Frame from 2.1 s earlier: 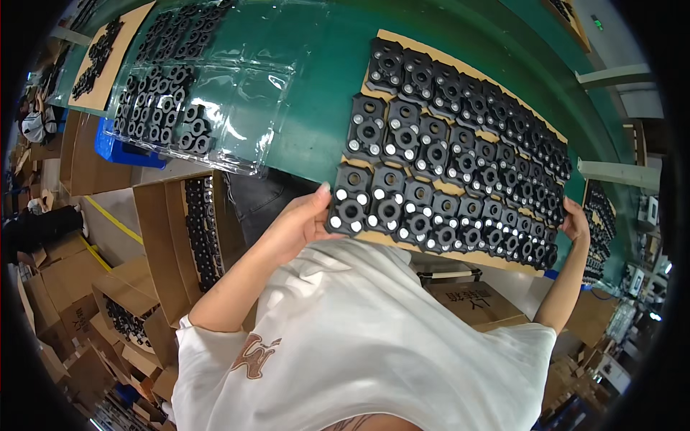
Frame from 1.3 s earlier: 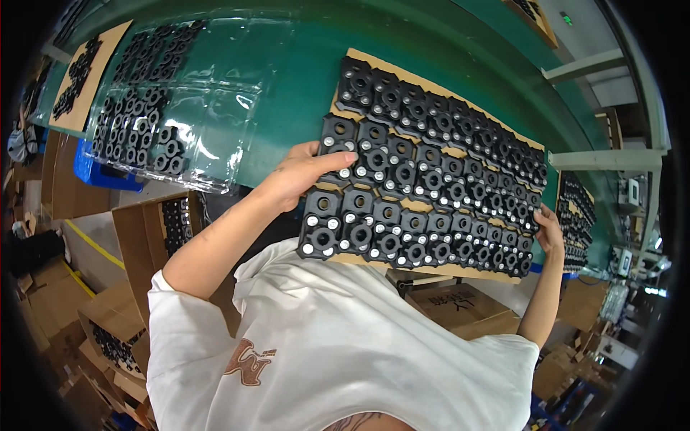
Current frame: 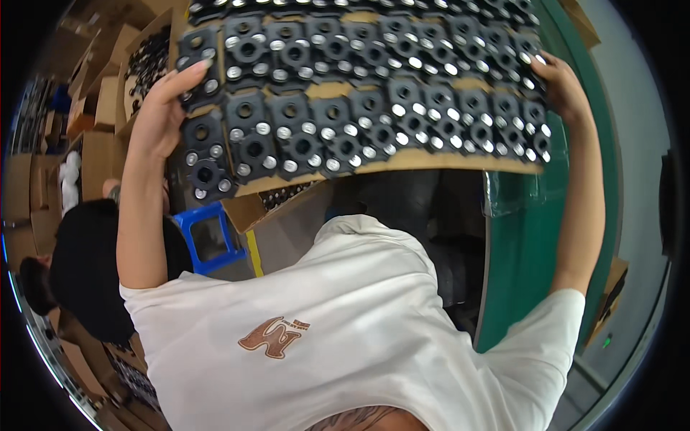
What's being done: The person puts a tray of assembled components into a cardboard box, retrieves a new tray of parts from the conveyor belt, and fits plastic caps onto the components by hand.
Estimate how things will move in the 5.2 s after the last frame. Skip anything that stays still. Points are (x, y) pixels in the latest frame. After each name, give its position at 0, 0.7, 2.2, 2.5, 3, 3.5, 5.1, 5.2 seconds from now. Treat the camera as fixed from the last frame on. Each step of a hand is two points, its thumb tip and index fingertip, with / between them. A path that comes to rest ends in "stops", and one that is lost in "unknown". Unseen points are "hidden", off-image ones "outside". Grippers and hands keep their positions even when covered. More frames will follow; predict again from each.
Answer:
cardboard tray of capped black components: (361, 59) (387, 7) (375, 68) (374, 68) hidden hidden hidden hidden
cardboard tray of black components: (559, 69) (559, 69) (559, 69) (559, 69) (559, 69) (559, 69) outside outside
left hand: (201, 67)/(214, 70) (193, 59)/(203, 57) (280, 93)/(280, 102) (279, 112)/(265, 120) (156, 126)/(164, 79) outside outside outside
right hand: (529, 59)/(520, 57) (526, 40)/(524, 37) (465, 64)/(473, 66) (496, 84)/(500, 87) (391, 247)/(397, 228) outside outside outside

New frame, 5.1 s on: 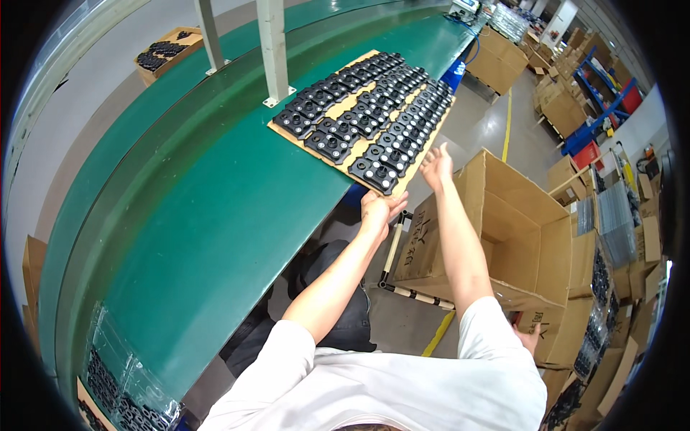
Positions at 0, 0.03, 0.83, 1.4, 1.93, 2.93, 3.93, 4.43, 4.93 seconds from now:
cardboard tray of black components: (369, 113) (371, 115) (376, 125) (392, 113) (391, 117) (384, 120) stops
black plastic ring cap: hidden hidden hidden hidden hidden (281, 318) (296, 121) (298, 114) hidden
left hand: (396, 200)/(394, 189) (396, 201)/(393, 190) (398, 235)/(391, 220) (440, 239)/(429, 234) (439, 246)/(436, 241) (486, 228)/(477, 218) (377, 113)/(333, 124) (373, 110)/(328, 125) (373, 86)/(339, 89)
right hand: (442, 143)/(425, 145) (446, 139)/(428, 141) (460, 136)/(444, 137) (474, 128)/(467, 129) (483, 129)/(485, 139) (318, 320)/(304, 310) (298, 116)/(285, 118) (288, 100)/(304, 102) (299, 82)/(292, 93)

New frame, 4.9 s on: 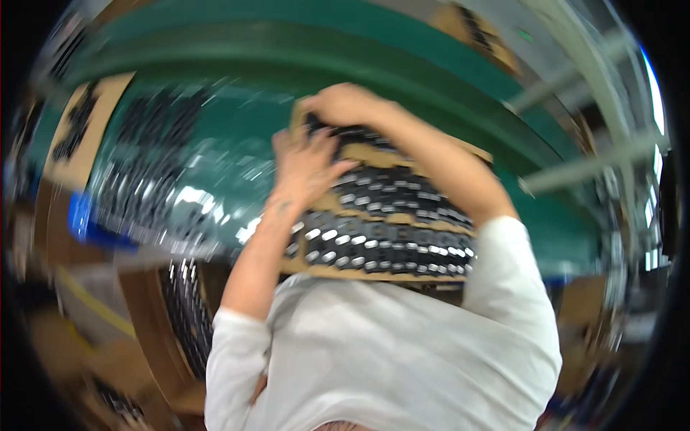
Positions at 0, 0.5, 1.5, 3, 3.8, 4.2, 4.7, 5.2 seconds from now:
black plastic ring cap: hidden hidden hidden hidden hidden (178, 229) (248, 130) (306, 132)
left hand: (348, 165)/(331, 144) (341, 158)/(324, 138) (337, 157)/(321, 137) (330, 176)/(303, 153) (327, 185)/(302, 163) (339, 184)/(316, 154) (343, 186)/(324, 154) (352, 189)/(323, 163)
right hand: (313, 115)/(308, 116) (304, 122)/(301, 113) (299, 117)/(300, 113) (307, 129)/(292, 118) (287, 140)/(288, 131) (191, 239)/(191, 232) (235, 141)/(249, 135) (308, 137)/(318, 127)

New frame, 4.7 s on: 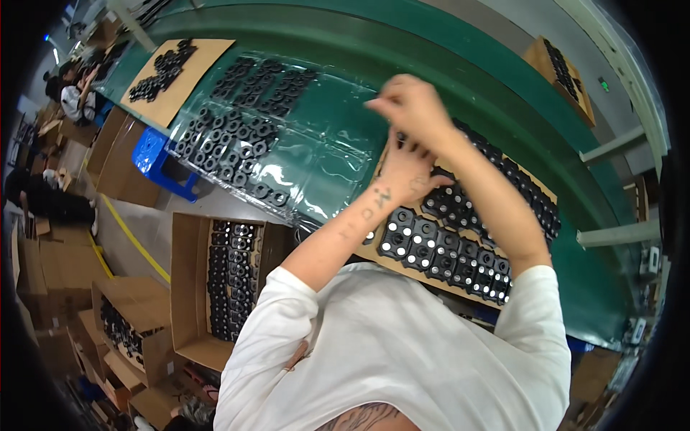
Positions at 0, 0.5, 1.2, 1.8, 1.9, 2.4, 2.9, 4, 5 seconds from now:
black plastic ring cap: (382, 102) (424, 122) (443, 129) (434, 119) (434, 118) (432, 125) stops
left hand: (443, 179)/(433, 147) (450, 183)/(431, 154) (463, 191)/(447, 163) (456, 178)/(441, 156) (453, 175)/(439, 156) (453, 172)/(440, 155) (452, 173)/(438, 153) (443, 178)/(438, 154) (463, 197)/(447, 167)
right hand: (370, 107)/(381, 106) (426, 127)/(435, 121) (450, 140)/(442, 138) (439, 120)/(441, 119) (440, 117)/(440, 117) (445, 132)/(442, 135) (454, 135)/(451, 133) (278, 117)/(277, 110) (266, 117)/(276, 112)

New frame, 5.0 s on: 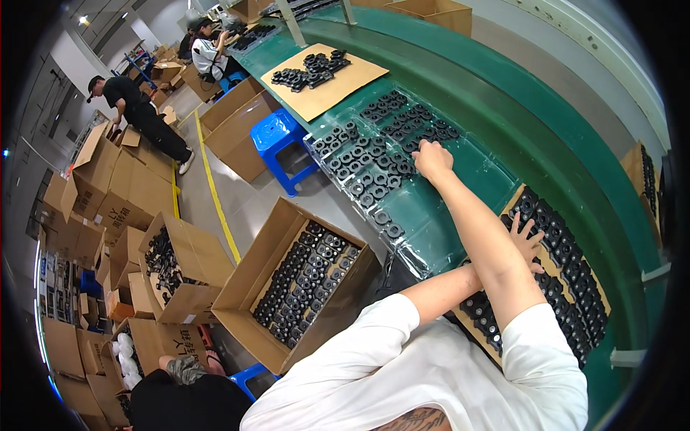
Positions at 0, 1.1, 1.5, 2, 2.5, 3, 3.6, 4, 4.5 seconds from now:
black plastic ring cap: (419, 153) (558, 204) (547, 212) (547, 218) stops
left hand: (539, 271)/(535, 246) (549, 261)/(546, 237) (550, 263)/(545, 241) (547, 263)/(538, 242) stops
right hand: (416, 153)/(424, 152) (560, 207)/(559, 194) (553, 222)/(550, 212) (554, 219)/(554, 218) (548, 221)/(545, 223) (549, 226)/(548, 225) (546, 220)/(553, 217) (544, 220)/(554, 223) (544, 222)/(547, 213)

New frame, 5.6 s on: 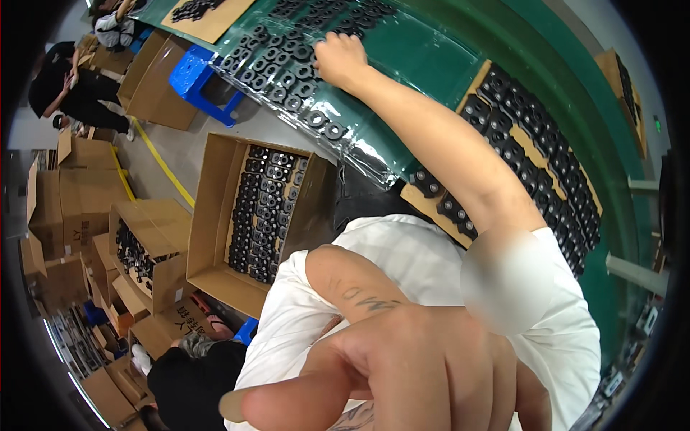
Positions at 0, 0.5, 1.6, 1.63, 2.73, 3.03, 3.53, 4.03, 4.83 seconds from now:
black plastic ring cap: (320, 56) (511, 76) (548, 126) (547, 125) (545, 124) (548, 128) (549, 129) (548, 126) hidden
left hand: (298, 423)/(401, 408) (344, 312)/(414, 339) (551, 182)/(540, 155) stops
right hand: (318, 62)/(325, 52) (509, 73)/(505, 58) (550, 130)/(551, 123) (549, 130)/(551, 125) (552, 129)/(546, 124) (560, 146)/(557, 143) (549, 139)/(552, 125) (542, 137)/(558, 144) (338, 125)/(336, 116)

